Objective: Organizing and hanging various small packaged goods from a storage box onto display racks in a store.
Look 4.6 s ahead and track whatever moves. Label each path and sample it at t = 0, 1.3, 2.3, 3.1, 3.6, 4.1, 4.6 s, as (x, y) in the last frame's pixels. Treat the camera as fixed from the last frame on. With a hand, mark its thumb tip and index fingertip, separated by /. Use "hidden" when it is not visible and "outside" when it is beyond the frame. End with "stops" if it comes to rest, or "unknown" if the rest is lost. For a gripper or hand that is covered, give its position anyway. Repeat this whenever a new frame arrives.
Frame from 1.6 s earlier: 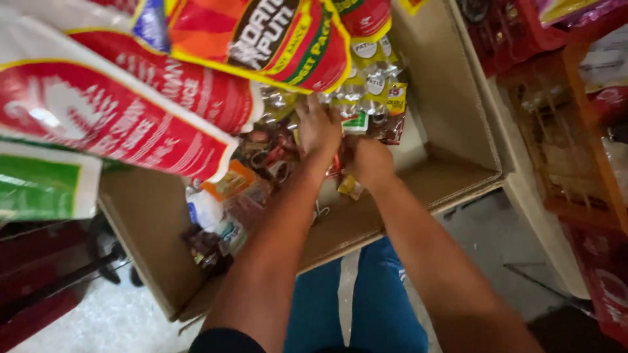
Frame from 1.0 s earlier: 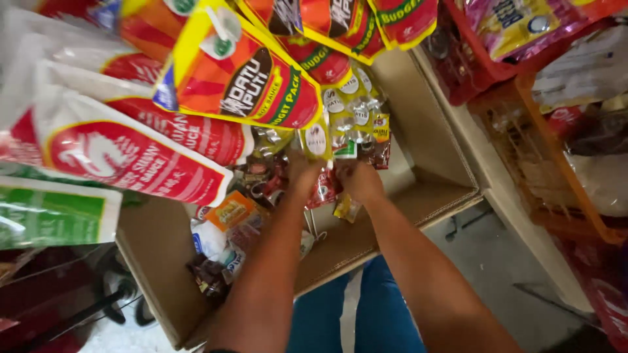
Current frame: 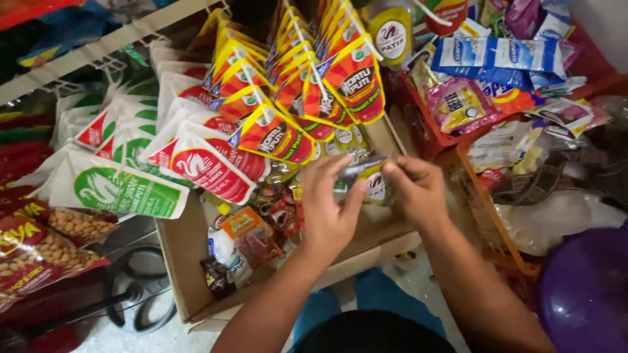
yellow Patis fish sauce pouch: (367, 180) (439, 69) (382, 39) hidden hidden hidden hidden
left hand: (365, 181)/(346, 158) (429, 35)/(426, 30) (406, 64)/(401, 26) (326, 197)/(325, 191) (303, 200)/(298, 191) (294, 187)/(288, 176) (294, 209)/(292, 206)
right hand: (384, 170)/(379, 169) (438, 41)/(436, 34) (400, 24)/(398, 23) (329, 190)/(327, 186) (316, 204)/(315, 200) (314, 199)/(314, 194) (313, 198)/(316, 206)

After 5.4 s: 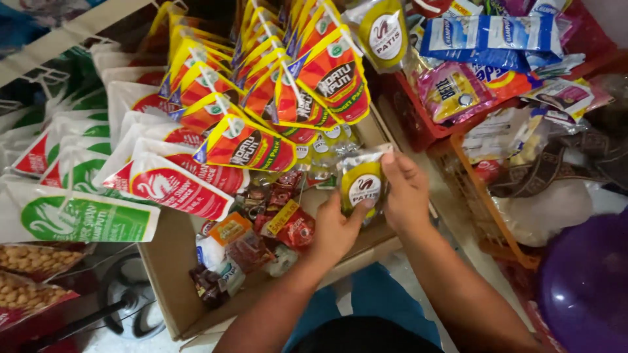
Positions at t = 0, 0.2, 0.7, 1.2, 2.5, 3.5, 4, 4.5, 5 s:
yellow Patis fish sauce pouch: (363, 183) (392, 157) (448, 73) (439, 59) (377, 48) (370, 93) stops
yellow Patis fish sauce pouch: hidden hidden hidden hidden hidden hidden (299, 158) (326, 181) (356, 156)
left hand: (369, 204)/(355, 190) (394, 160)/(360, 129) (426, 46)/(423, 39) (414, 32)/(411, 31) (386, 98)/(394, 65) (298, 177)/(293, 170) (308, 167)/(301, 162) (324, 213)/(320, 188) (365, 164)/(357, 139)
right hand: (387, 159)/(375, 160) (415, 136)/(408, 130) (442, 51)/(440, 47) (427, 36)/(424, 32) (402, 53)/(405, 46) (342, 202)/(340, 199) (337, 199)/(336, 197) (350, 180)/(345, 170) (386, 145)/(376, 136)

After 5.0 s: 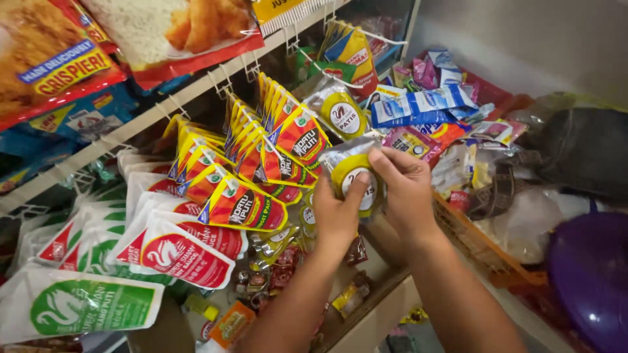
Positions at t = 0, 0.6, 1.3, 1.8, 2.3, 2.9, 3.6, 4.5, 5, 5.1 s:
yellow Patis fish sauce pouch: (355, 180) (372, 131) (371, 118) (355, 102) (352, 124) stops
yellow Patis fish sauce pouch: hidden hidden hidden hidden hidden (287, 234) (285, 233) (395, 203) (413, 121) (413, 112)
left hand: (365, 178)/(352, 162) (366, 101)/(358, 105) (361, 89)/(360, 81) (359, 98)/(356, 78) (367, 154)/(371, 133) (294, 248)/(287, 241) (288, 246)/(284, 241) (383, 215)/(375, 204) (407, 107)/(399, 110) (403, 93)/(396, 96)
right hand: (377, 154)/(366, 152) (380, 101)/(373, 95) (371, 86)/(365, 80) (354, 86)/(350, 84) (381, 122)/(379, 117) (318, 244)/(315, 241) (323, 250)/(319, 245) (399, 194)/(389, 196) (427, 95)/(418, 91) (421, 79)/(415, 76)

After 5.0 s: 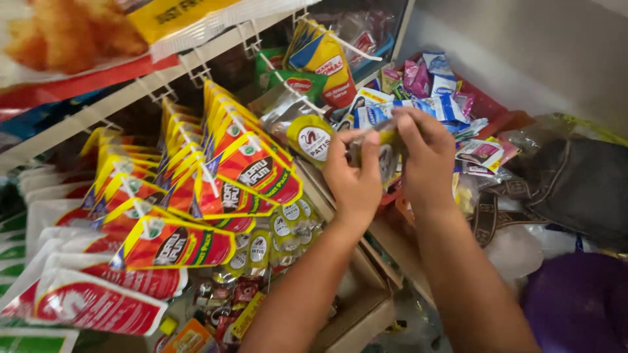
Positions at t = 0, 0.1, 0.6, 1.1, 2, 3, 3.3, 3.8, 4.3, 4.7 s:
yellow Patis fish sauce pouch: (384, 154) (383, 142) (381, 105) (380, 102) (331, 87) stops
yellow Patis fish sauce pouch: hidden hidden hidden hidden (258, 250) (258, 250) (261, 249) (258, 258) (318, 249) (368, 166)
left hand: (375, 137)/(367, 137) (372, 119)/(364, 120) (369, 74)/(365, 72) (360, 77)/(368, 63) (372, 127)/(371, 90) (269, 261)/(253, 250) (276, 262)/(251, 253) (276, 264)/(271, 262) (328, 274)/(313, 254) (365, 151)/(340, 128)
right hand: (404, 121)/(395, 113) (398, 100)/(392, 93) (387, 65)/(383, 58) (380, 64)/(376, 58) (381, 91)/(380, 85) (297, 274)/(297, 270) (301, 272)/(298, 267) (297, 272)/(296, 268) (332, 229)/(326, 228) (385, 140)/(375, 142)

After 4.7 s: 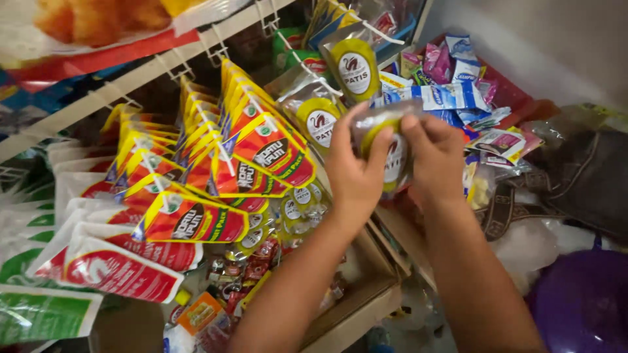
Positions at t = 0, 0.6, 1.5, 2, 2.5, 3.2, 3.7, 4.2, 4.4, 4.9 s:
yellow Patis fish sauce pouch: (389, 149) (405, 78) (376, 88) (371, 75) (354, 73) stops
yellow Patis fish sauce pouch: hidden hidden hidden hidden (296, 209) (296, 209) (296, 219) (307, 259) (317, 257) (368, 192)
left hand: (387, 132)/(361, 107) (396, 53)/(395, 49) (359, 59)/(355, 55) (367, 84)/(367, 61) (329, 231)/(329, 219) (295, 244)/(294, 239) (305, 231)/(288, 231) (308, 278)/(303, 262) (327, 274)/(320, 255) (372, 202)/(335, 164)
right hand: (408, 122)/(397, 124) (407, 58)/(401, 55) (377, 47)/(374, 49) (380, 67)/(381, 55) (332, 208)/(328, 205) (306, 247)/(306, 241) (312, 231)/(313, 227) (319, 236)/(315, 235) (332, 226)/(326, 224) (392, 157)/(383, 155)

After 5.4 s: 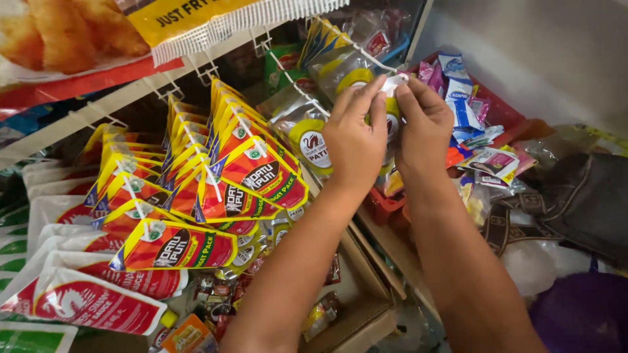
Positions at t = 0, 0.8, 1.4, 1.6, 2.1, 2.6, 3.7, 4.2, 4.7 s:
yellow Patis fish sauce pouch: (389, 123) (386, 121) (388, 121) (389, 118) (393, 121) (382, 111) (342, 95) (362, 105) hidden
left hand: (380, 94)/(382, 76) (371, 108)/(368, 73) (370, 104)/(367, 69) (369, 101)/(366, 67) (377, 87)/(384, 66) (374, 102)/(375, 78) (366, 153)/(360, 114) (319, 268)/(316, 254) (283, 247)/(280, 245)
right hand: (404, 88)/(398, 79) (397, 79)/(391, 70) (403, 70)/(399, 69) (402, 70)/(397, 70) (396, 78)/(391, 73) (380, 84)/(377, 79) (366, 109)/(365, 103) (310, 240)/(309, 237) (305, 281)/(307, 278)

